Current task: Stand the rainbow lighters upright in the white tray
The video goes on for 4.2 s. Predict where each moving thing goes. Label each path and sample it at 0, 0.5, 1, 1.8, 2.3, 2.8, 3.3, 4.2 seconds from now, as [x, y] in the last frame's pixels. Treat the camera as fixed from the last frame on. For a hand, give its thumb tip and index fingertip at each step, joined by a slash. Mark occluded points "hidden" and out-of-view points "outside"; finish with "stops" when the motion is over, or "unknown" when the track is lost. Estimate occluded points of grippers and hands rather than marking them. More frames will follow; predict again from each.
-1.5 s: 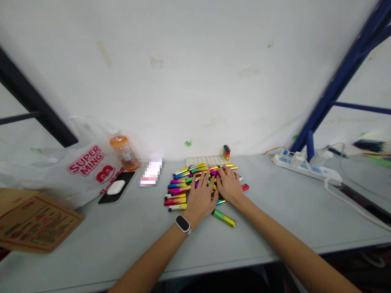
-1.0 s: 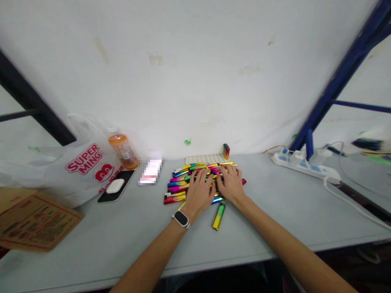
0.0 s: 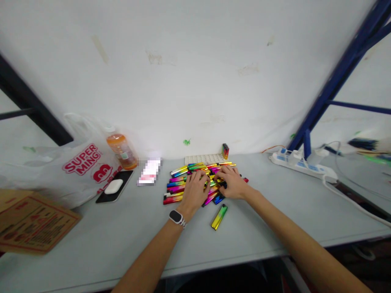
green rainbow lighter: hidden [218, 173] [208, 170] [218, 176] [219, 174] [221, 174] [220, 174] [227, 166]
left hand: [208, 183]/[210, 183] [207, 178]/[208, 175] [206, 171]/[205, 168] [210, 178]/[211, 176] [210, 179]/[212, 179] stops
right hand: [222, 187]/[216, 181] [225, 175]/[220, 174] [213, 173]/[212, 174] [217, 165]/[216, 180] [220, 165]/[217, 179] [222, 165]/[218, 179] [221, 168]/[218, 180] [224, 160]/[224, 160]

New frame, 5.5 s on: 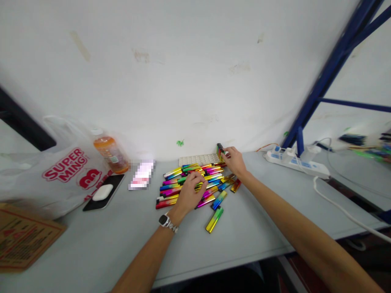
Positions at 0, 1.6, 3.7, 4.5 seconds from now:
gold rainbow lighter: hidden [213, 167] [210, 177] [211, 176]
left hand: [207, 182]/[207, 185] [199, 179]/[200, 183] stops
right hand: [223, 154]/[221, 151] [212, 165]/[214, 159] [214, 165]/[210, 183] [210, 170]/[208, 182]

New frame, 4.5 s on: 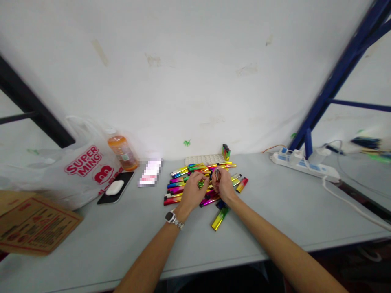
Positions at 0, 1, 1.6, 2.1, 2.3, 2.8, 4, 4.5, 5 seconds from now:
gold rainbow lighter: [218, 175] [214, 164] [222, 149] stops
orange-gold rainbow lighter: hidden hidden hidden hidden hidden hidden hidden [208, 171] [222, 167]
left hand: [208, 179]/[208, 184] [218, 162]/[216, 161] [224, 146]/[225, 144] [225, 146]/[225, 145] [223, 147]/[224, 144] [220, 149]/[225, 146] [185, 165]/[193, 164] [187, 166]/[193, 167] [201, 172]/[206, 172]
right hand: [216, 168]/[214, 181] [217, 167]/[215, 164] [231, 167]/[229, 167] [232, 167]/[230, 167] [233, 167]/[231, 167] [237, 168]/[233, 167] [206, 178]/[202, 175] [209, 176]/[208, 175] [217, 170]/[216, 167]

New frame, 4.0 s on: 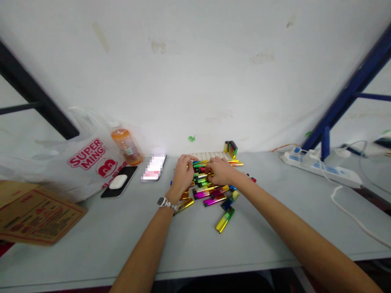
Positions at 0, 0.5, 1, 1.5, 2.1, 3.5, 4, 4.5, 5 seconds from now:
orange-gold rainbow lighter: hidden [214, 170] [230, 166] [235, 171] [235, 171] [234, 171] [222, 165] [234, 159] [234, 147]
left hand: [189, 162]/[198, 161] [191, 163]/[197, 164] [206, 171]/[211, 171] [214, 176]/[219, 177] [213, 178]/[219, 178] [214, 178]/[219, 179] [220, 167]/[218, 162] [235, 158]/[234, 155] [233, 145]/[237, 143]
right hand: [211, 177]/[207, 173] [214, 175]/[214, 173] [225, 169]/[223, 166] [234, 159]/[232, 177] [235, 162]/[233, 178] [232, 162]/[230, 176] [221, 168]/[219, 168] [234, 168]/[237, 162] [246, 163]/[245, 163]

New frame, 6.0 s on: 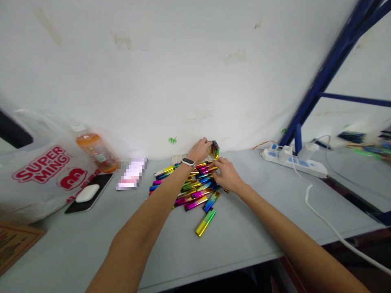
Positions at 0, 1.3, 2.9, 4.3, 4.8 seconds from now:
crimson rainbow lighter: [213, 168] [205, 175] [210, 176] [207, 164] [212, 150]
left hand: [209, 148]/[213, 145] [196, 180]/[199, 182] [200, 183]/[202, 185] [211, 164]/[208, 163] [211, 148]/[211, 146]
right hand: [215, 172]/[210, 170] [207, 164]/[201, 176] [209, 167]/[207, 181] [210, 165]/[209, 165] [224, 163]/[226, 157]

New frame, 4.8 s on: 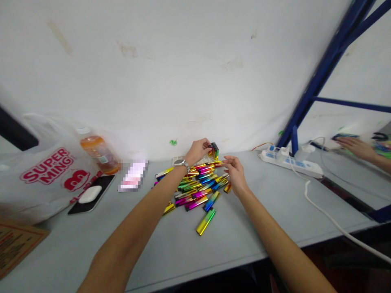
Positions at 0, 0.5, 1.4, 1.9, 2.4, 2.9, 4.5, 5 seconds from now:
metallic rainbow lighter: hidden hidden hidden hidden [211, 163] [203, 161] [202, 175] [202, 175]
left hand: [211, 150]/[211, 147] [212, 150]/[212, 148] [207, 154]/[208, 153] [200, 160]/[199, 164] [199, 162]/[199, 166] [202, 164]/[201, 159] [203, 175]/[203, 177] [203, 176]/[204, 175]
right hand: [223, 163]/[225, 158] [227, 162]/[229, 160] [216, 163]/[214, 162] [211, 161]/[212, 160] [213, 166]/[212, 164] [205, 167]/[206, 165] [205, 165]/[199, 179] unknown

